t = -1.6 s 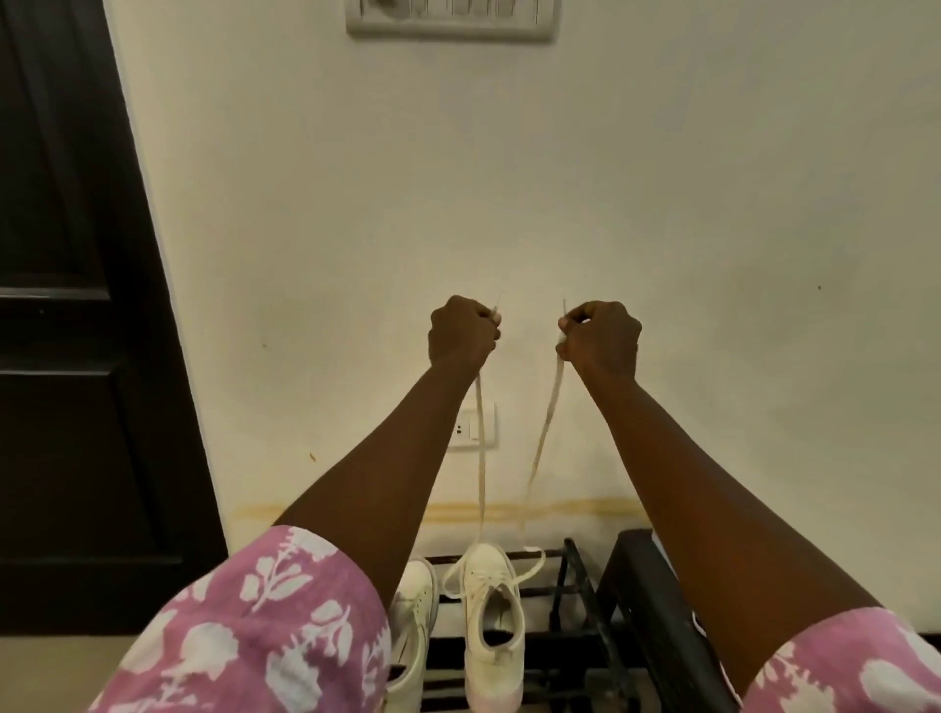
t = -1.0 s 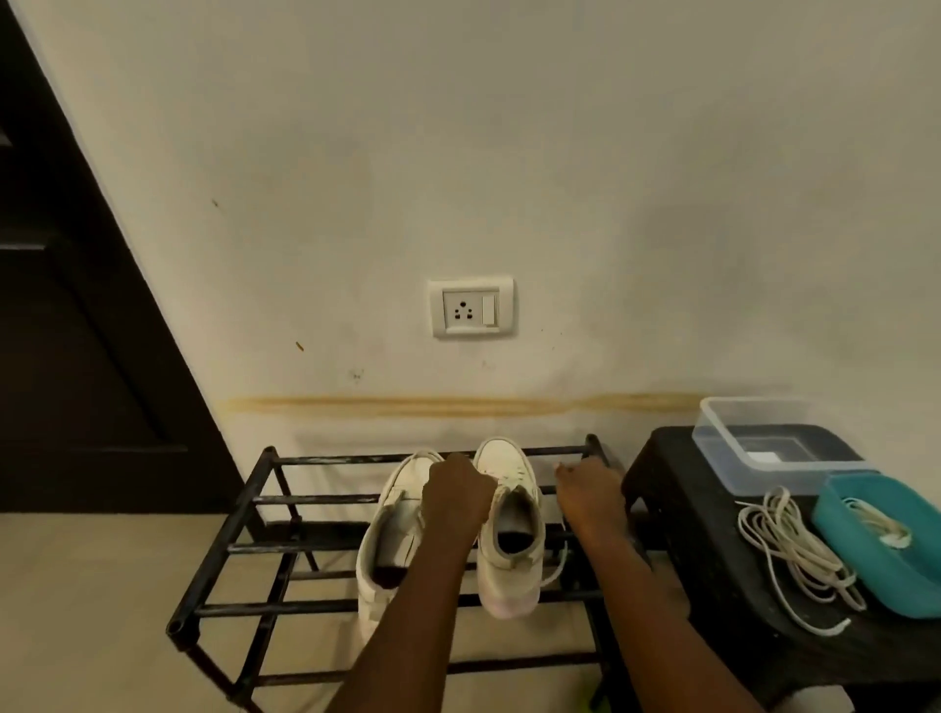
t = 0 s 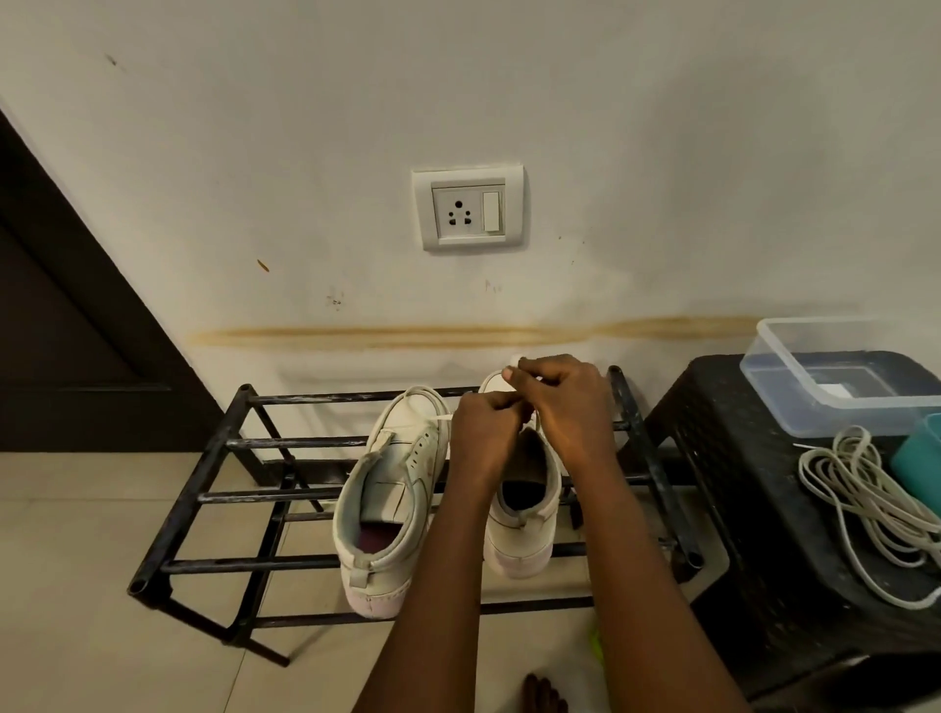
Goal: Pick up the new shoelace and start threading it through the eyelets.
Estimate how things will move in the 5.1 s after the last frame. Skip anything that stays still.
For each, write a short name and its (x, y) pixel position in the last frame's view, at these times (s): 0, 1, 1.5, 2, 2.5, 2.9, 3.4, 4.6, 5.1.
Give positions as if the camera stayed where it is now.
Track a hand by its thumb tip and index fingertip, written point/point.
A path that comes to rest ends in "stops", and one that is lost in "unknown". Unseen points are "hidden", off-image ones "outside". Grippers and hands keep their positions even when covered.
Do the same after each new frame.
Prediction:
white shoelace: (515, 397) (526, 408) (524, 408) (522, 417) (524, 414) (525, 415) (516, 413) (466, 381) (524, 417)
left hand: (525, 405)/(543, 417) (518, 388)/(535, 410) (519, 395)/(524, 391) (526, 420)/(510, 391) (535, 431)/(532, 397) (529, 416)/(518, 408) (545, 418)/(520, 402) (315, 283)/(332, 309) (523, 422)/(519, 406)
right hand: (508, 366)/(516, 356) (540, 395)/(523, 385) (527, 403)/(528, 401) (536, 404)/(519, 394) (532, 405)/(517, 419) (535, 401)/(522, 415) (539, 403)/(522, 413) stops

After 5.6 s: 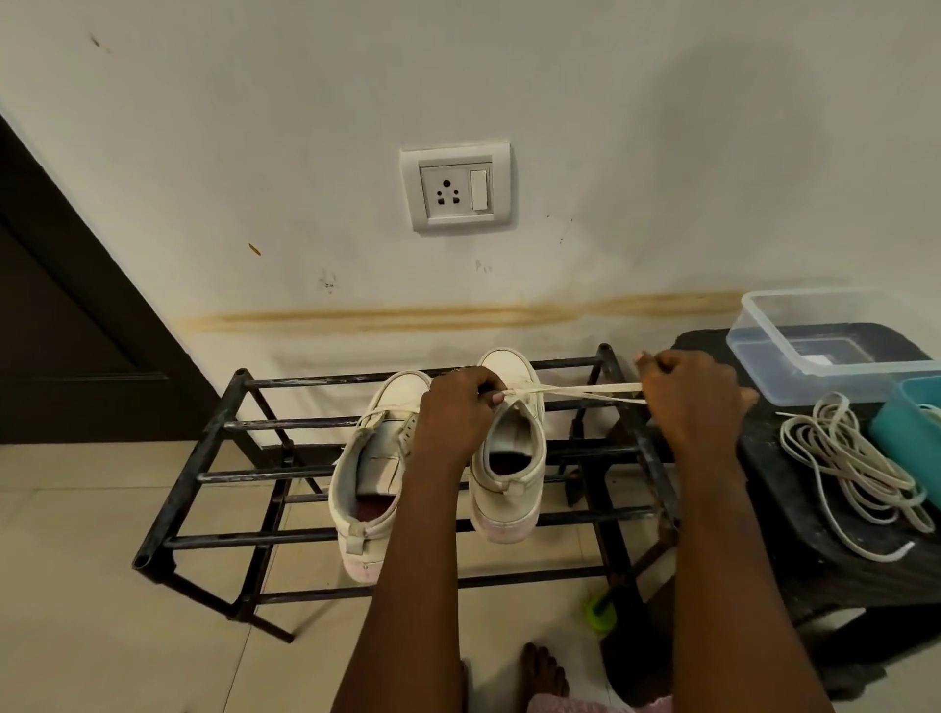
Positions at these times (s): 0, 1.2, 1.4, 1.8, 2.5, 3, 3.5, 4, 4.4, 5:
white shoelace: (551, 391) (523, 407) (520, 398) (515, 384) (517, 373) (510, 361) (519, 375) (501, 364) (508, 364) (514, 384)
left hand: (496, 390)/(502, 388) (471, 389)/(482, 401) (475, 359)/(486, 376) (488, 353)/(509, 363) (518, 376)/(534, 380) (516, 358)/(528, 376) (514, 361)/(525, 379) (509, 360)/(503, 350) (521, 366)/(517, 350) (513, 384)/(511, 363)
right hand: (650, 346)/(648, 366) (565, 422)/(562, 429) (558, 387)/(555, 391) (532, 364)/(527, 354) (515, 350)/(523, 343) (523, 353)/(523, 345) (540, 368)/(528, 363) (516, 359)/(514, 359) (530, 369)/(517, 356) (533, 379)/(514, 387)

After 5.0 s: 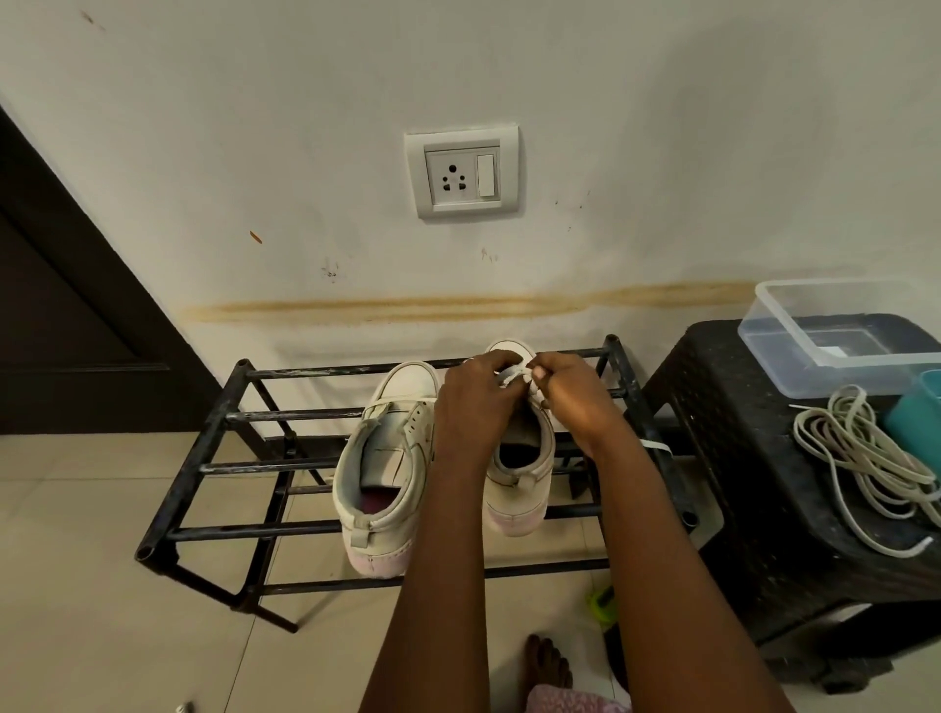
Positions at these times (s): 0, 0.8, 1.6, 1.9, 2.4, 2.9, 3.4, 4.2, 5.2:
white shoelace: (520, 375) (523, 381) (511, 395) (519, 394) (529, 392) (528, 377) (529, 366) (518, 397) (519, 380)
left hand: (520, 375)/(518, 354) (525, 382)/(522, 357) (508, 428)/(510, 402) (453, 393)/(481, 361) (474, 351)/(468, 367) (493, 314)/(514, 324) (527, 341)/(547, 344) (515, 402)/(512, 388) (518, 328)/(535, 336)
right hand: (541, 370)/(520, 378) (547, 366)/(530, 368) (539, 370)/(527, 371) (573, 373)/(558, 368) (601, 412)/(596, 429) (582, 329)/(572, 323) (534, 329)/(530, 310) (540, 398)/(530, 385) (534, 330)/(528, 335)

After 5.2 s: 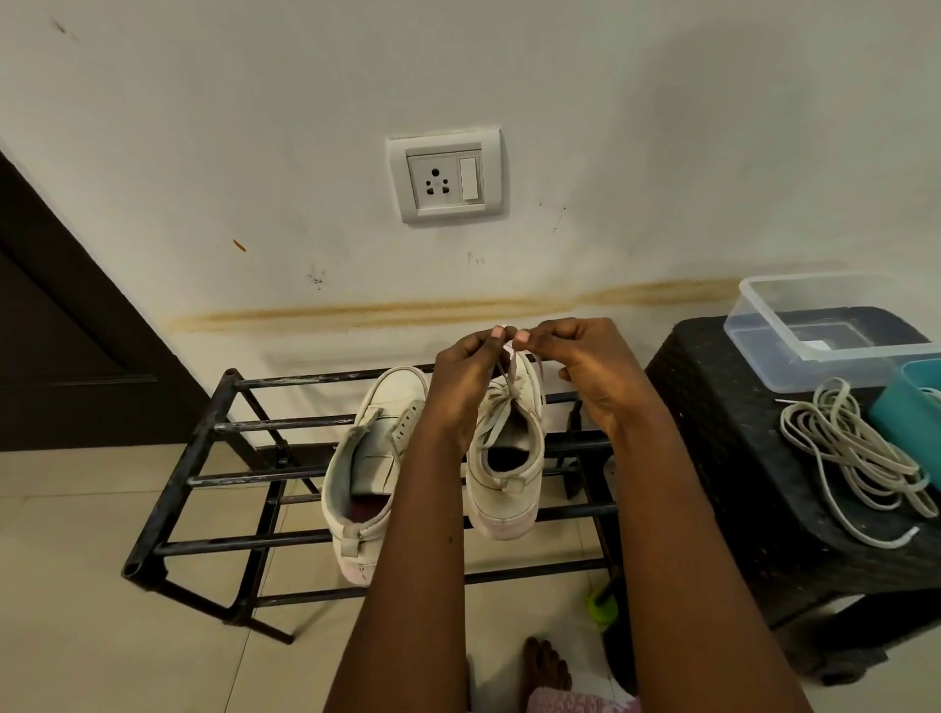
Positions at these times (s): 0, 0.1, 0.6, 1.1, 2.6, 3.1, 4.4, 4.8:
left hand: (504, 330)/(521, 338) (502, 332)/(522, 337) (515, 355)/(533, 356) (533, 347)/(531, 372) (527, 372)/(506, 358) (511, 371)/(513, 350) (460, 372)/(469, 374) (610, 326)/(630, 317)
right hand: (519, 332)/(514, 337) (518, 331)/(514, 338) (519, 329)/(514, 339) (508, 335)/(508, 332) (523, 350)/(518, 337) (533, 372)/(514, 380) (568, 385)/(562, 390) (658, 354)/(647, 347)

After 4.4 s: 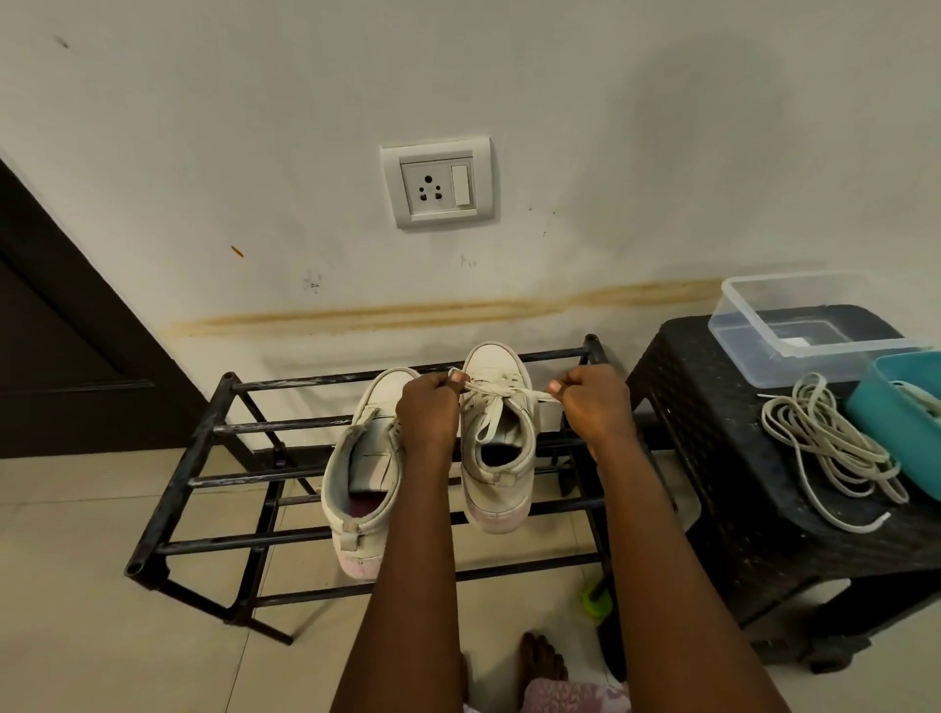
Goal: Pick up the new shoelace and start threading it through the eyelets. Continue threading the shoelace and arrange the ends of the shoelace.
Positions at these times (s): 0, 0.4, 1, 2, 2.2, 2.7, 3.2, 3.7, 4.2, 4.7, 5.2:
white shoelace: (917, 397) (917, 397) (903, 402) (860, 254) (692, 283) (453, 402) (421, 413) (428, 471) (422, 471) (423, 471) (377, 380)
left hand: (455, 372)/(463, 374) (597, 326)/(617, 317) (897, 373)/(896, 363) (817, 268)/(808, 245) (642, 282)/(647, 261) (422, 330)/(426, 326) (397, 354)/(393, 344) (388, 407)/(401, 401) (401, 407)/(402, 399) (402, 409)/(406, 401) (378, 386)/(377, 385)
right hand: (559, 383)/(553, 388) (644, 352)/(634, 345) (939, 403)/(920, 391) (877, 231)/(875, 245) (706, 261)/(703, 270) (452, 401)/(477, 412) (408, 364)/(408, 359) (434, 387)/(428, 386) (433, 396)/(427, 396) (430, 402)/(425, 399) (381, 367)/(377, 368)

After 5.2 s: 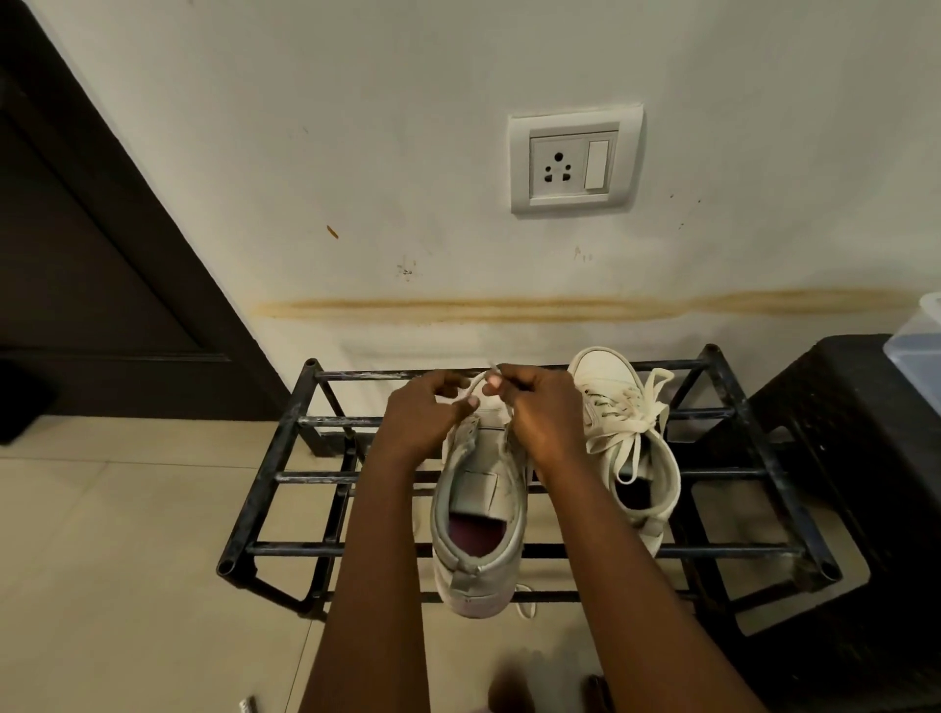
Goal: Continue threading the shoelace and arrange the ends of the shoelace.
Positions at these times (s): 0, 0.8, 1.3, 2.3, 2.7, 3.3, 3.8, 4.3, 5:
white shoelace: (481, 385) (466, 415) (466, 420) (433, 419) (347, 338) (288, 157) (494, 400) (501, 180) hidden
white sneaker with pink heel: (479, 495) (482, 491) (481, 493) (474, 505) (469, 507) (460, 517) (462, 538) stops
left hand: (483, 394)/(480, 391) (447, 414)/(451, 431) (455, 408)/(456, 430) (371, 375)/(384, 366) (158, 171)/(156, 148) outside (492, 392)/(473, 374) outside unknown
right hand: (491, 373)/(483, 373) (489, 401)/(479, 410) (488, 405)/(479, 408) (493, 432)/(520, 419) (504, 431)/(519, 426) (460, 417)/(497, 417) (508, 383)/(504, 384) outside unknown

